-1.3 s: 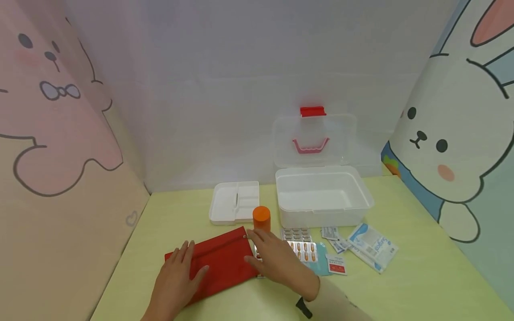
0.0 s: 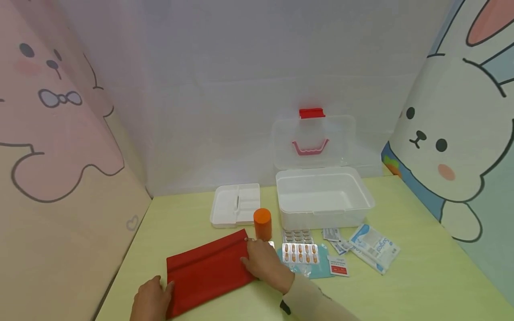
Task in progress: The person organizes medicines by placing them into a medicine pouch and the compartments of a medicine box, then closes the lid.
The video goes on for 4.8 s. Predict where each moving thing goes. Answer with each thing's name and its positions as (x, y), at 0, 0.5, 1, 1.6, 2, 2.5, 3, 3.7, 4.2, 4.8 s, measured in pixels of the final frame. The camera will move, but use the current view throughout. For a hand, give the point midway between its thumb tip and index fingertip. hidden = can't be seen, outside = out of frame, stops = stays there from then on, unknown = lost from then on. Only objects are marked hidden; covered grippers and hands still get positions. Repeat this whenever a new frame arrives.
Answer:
red zippered pouch: (211, 271) (210, 272) (207, 275) (199, 275) (196, 268) (201, 250) (217, 227) (243, 209) (256, 206) (277, 204)
left hand: (164, 285) (167, 287) (164, 290) (150, 287) (142, 281) (144, 261) (158, 236) (186, 220) (200, 217) (224, 217)
right hand: (245, 254) (245, 256) (246, 254) (238, 249) (236, 238) (248, 222) (267, 205) (293, 192) (309, 189) (329, 185)

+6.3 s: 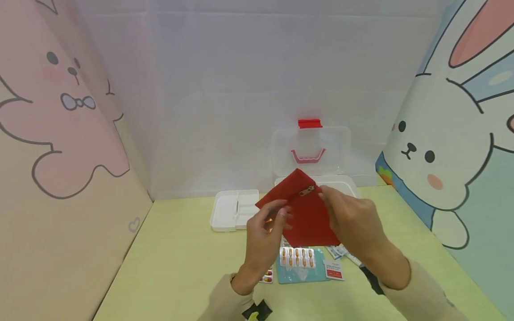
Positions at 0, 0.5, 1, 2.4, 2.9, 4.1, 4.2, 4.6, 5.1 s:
left hand: (287, 209) (304, 202) (305, 205) (295, 208) (286, 208) (265, 211) (265, 210) (262, 211) (245, 208)
right hand: (317, 200) (313, 204) (308, 207) (320, 204) (327, 202) (342, 201) (344, 201) (347, 201) (348, 195)

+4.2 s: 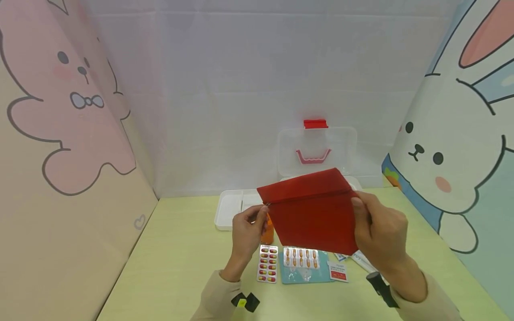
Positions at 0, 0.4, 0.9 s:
left hand: (269, 210) (267, 211) (250, 208)

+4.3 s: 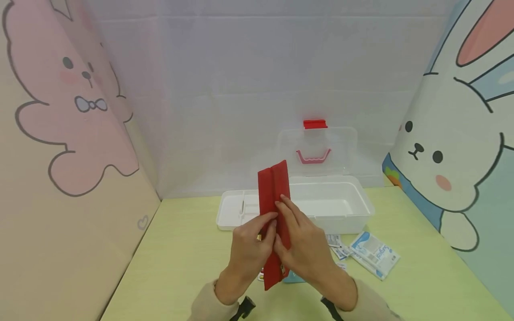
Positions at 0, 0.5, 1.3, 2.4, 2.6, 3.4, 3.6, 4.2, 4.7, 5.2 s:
red zippered pouch: (275, 218) (276, 225) (280, 233) (281, 227) (281, 225) (266, 230) (260, 227) (241, 226) (232, 233) (234, 240)
left hand: (277, 220) (278, 222) (280, 221) (267, 222) (263, 221) (252, 222) (247, 220) (229, 220) (218, 226) (220, 233)
right hand: (275, 220) (277, 220) (277, 222) (293, 222) (297, 223) (278, 225) (267, 223) (275, 217) (273, 239) (271, 252)

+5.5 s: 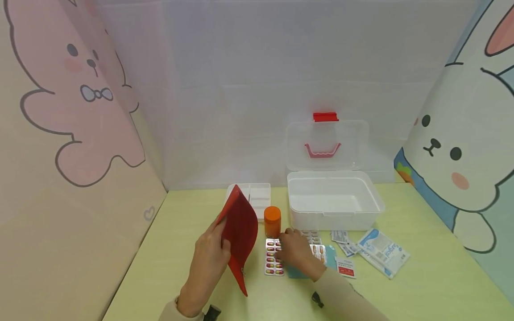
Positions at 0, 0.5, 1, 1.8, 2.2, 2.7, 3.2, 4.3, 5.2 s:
red zippered pouch: (239, 235) (238, 234) (237, 231) (248, 222) (256, 219) (264, 215) (273, 215) (280, 210) (270, 214)
blister pack of red and yellow capsules: (274, 257) (274, 257) (279, 251) (299, 221) (310, 215) (308, 217) (297, 223) hidden (282, 241)
left hand: (225, 228) (224, 226) (223, 225) (237, 215) (246, 213) (261, 208) (268, 207) (272, 209) (263, 209)
right hand: (276, 251) (275, 245) (276, 238) (299, 207) (304, 199) (285, 197) (279, 198) (273, 215) (277, 206)

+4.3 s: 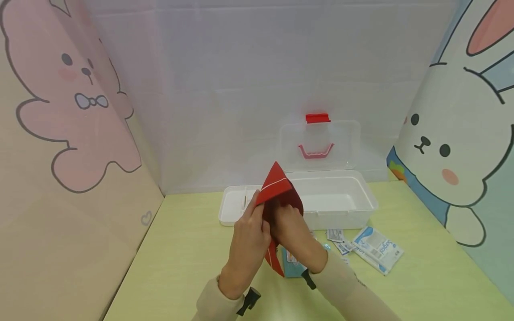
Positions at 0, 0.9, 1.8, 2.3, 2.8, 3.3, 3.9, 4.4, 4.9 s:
red zippered pouch: (274, 210) (264, 214) (249, 213) stops
blister pack of red and yellow capsules: hidden (265, 229) (247, 228) stops
blister pack of orange capsules: (291, 256) (291, 256) (291, 256) (291, 256) (291, 256) (292, 248) (293, 248) (293, 246) (284, 231)
left hand: (265, 209) (257, 209) (238, 209) stops
right hand: (268, 215) (270, 206) (296, 222) (295, 240) (297, 251) (297, 251) (297, 250) (299, 243) (304, 223)

